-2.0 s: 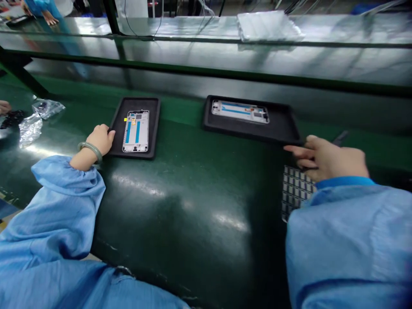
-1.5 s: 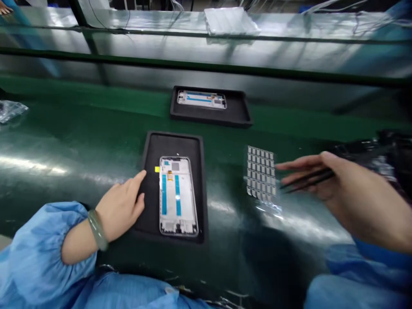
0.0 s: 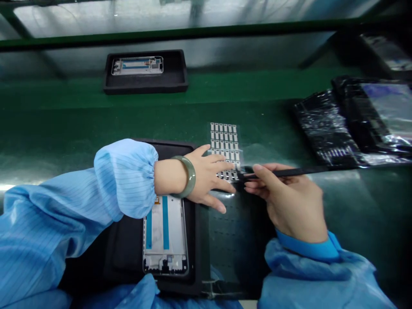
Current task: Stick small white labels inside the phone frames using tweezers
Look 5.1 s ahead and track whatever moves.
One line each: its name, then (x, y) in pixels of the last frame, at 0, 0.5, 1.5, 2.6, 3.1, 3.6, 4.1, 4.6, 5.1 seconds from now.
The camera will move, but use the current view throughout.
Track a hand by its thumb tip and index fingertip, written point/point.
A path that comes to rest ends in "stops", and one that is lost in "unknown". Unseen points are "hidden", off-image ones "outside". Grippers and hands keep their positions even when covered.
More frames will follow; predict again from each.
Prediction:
black tweezers: (283, 173) (276, 171) (196, 181) (193, 182) (193, 178) (196, 160) (194, 165) (194, 166) (196, 168)
small white label: hidden (237, 163) (157, 180) (155, 179) hidden hidden hidden hidden hidden
left hand: (225, 211)/(234, 190) (193, 189)/(191, 164) (156, 204)/(150, 184) (155, 203)/(155, 180) (155, 195)/(158, 179) (157, 200)/(159, 179) (157, 200)/(159, 178) (158, 201)/(159, 176) (158, 200)/(159, 175)
right hand: (250, 163)/(260, 166) (265, 152)/(263, 164) (167, 174)/(181, 178) (166, 175)/(176, 178) (166, 173)/(178, 174) (168, 163)/(178, 157) (165, 170)/(174, 162) stops

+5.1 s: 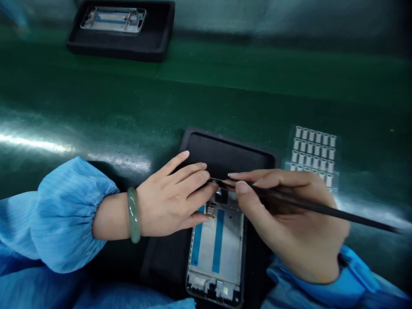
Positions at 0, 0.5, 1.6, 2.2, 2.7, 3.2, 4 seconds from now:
black tray with phone frame: (214, 221) (214, 221) (214, 221) (214, 221) (214, 221) (210, 229) (177, 88)
black tweezers: (306, 204) (311, 206) (297, 198) (294, 185) (284, 187) outside outside
left hand: (211, 217)/(216, 185) (211, 217)/(217, 185) (213, 216)/(217, 184) (211, 216)/(217, 185) (211, 217)/(215, 188) (264, 275)/(245, 241) (193, 121)/(179, 123)
right hand: (235, 186)/(254, 183) (235, 186)/(256, 184) (229, 183)/(245, 178) (226, 180)/(236, 170) (226, 179)/(236, 172) outside (406, 216)/outside

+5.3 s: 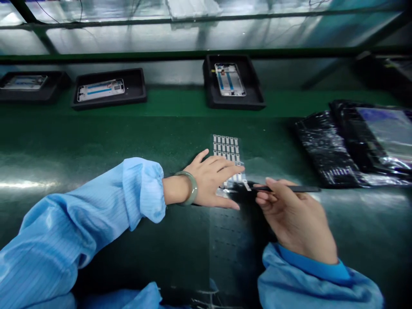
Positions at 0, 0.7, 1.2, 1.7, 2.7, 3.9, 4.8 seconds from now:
black tray with phone frame: (233, 82) (226, 81) (175, 133) (175, 206) (167, 206) stops
black tweezers: (283, 189) (302, 190) (275, 187) (249, 184) (186, 168) (185, 170) (181, 153)
small white label: (247, 185) (262, 184) hidden hidden (151, 175) (151, 173) hidden
left hand: (239, 208)/(244, 170) (207, 104)/(210, 101) (159, 170)/(158, 166) (146, 289)/(150, 275) (147, 196)/(152, 183) (147, 197)/(154, 178) (154, 200)/(157, 179)
right hand: (260, 179)/(270, 184) (279, 177)/(286, 185) unknown

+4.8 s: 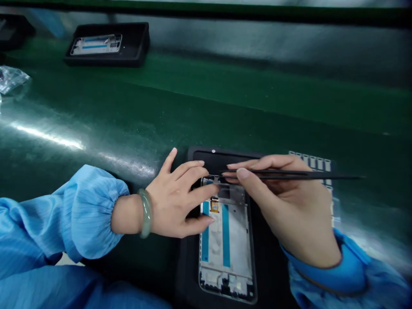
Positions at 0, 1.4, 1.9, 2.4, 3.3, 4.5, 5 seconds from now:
black tweezers: (290, 175) (290, 189) (289, 182) (287, 186) (288, 185) (300, 183) (283, 183)
right hand: (236, 167)/(250, 166) (231, 176)/(245, 174) (232, 173)/(244, 172) (229, 175)/(242, 173) (226, 175)/(241, 173) (236, 174)/(250, 169) (228, 174)/(234, 170)

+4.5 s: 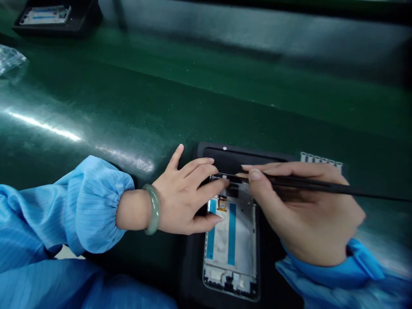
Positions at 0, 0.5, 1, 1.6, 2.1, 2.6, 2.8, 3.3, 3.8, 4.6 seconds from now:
black tray with phone frame: (234, 229) (234, 229) (234, 229) (234, 229) (234, 229) (234, 229) (234, 229) (234, 229) (190, 182) (185, 43)
black tweezers: (319, 186) (301, 186) (311, 178) (284, 176) (285, 176) (279, 175) (276, 174) (264, 169) (321, 205) outside
left hand: (222, 216)/(228, 182) (223, 217)/(228, 183) (216, 212)/(225, 182) (216, 212)/(225, 182) (214, 209)/(225, 181) (213, 208)/(224, 180) (214, 207)/(225, 179) (211, 205)/(224, 179) (205, 167)/(203, 153) (183, 61)/(190, 47)
right hand: (246, 173)/(262, 168) (239, 173)/(245, 170) (247, 169)/(261, 167) (238, 168)/(247, 168) (239, 168)/(247, 168) (234, 167)/(242, 166) (236, 167)/(243, 167) (234, 165)/(240, 162) unknown

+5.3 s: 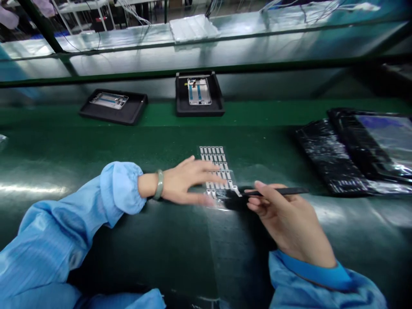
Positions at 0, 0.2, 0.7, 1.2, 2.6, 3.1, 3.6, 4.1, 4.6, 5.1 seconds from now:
taped black tray with phone frame: (200, 94) (200, 94) (181, 115) (161, 213) (160, 204) stops
black tweezers: (274, 192) (281, 191) (293, 191) (266, 181) (276, 170) (345, 172) (286, 175) (185, 168) (188, 175) (186, 176)
clear sheet of white labels: (215, 170) (215, 170) (215, 170) (215, 170) (223, 205) (240, 163) stops
small white label: (236, 191) (242, 189) (249, 188) (230, 180) (245, 170) (301, 160) (242, 167) (155, 168) (156, 177) (155, 179)
left hand: (208, 193)/(219, 176) (185, 123)/(188, 111) (162, 142)/(164, 139) (140, 275)/(143, 268) (223, 279)/(207, 233) (222, 187)/(217, 167) (152, 194)/(150, 169) (155, 202)/(152, 185) (155, 197)/(151, 187) (155, 198)/(150, 187)
right hand: (251, 179)/(262, 190) (258, 179)/(270, 190) (265, 179)/(276, 188) (246, 176)/(258, 181) (268, 165)/(270, 168) (329, 156)/(333, 168) (265, 172)/(272, 167) (166, 166)/(177, 168) (165, 176)/(175, 177) (164, 178)/(172, 177)

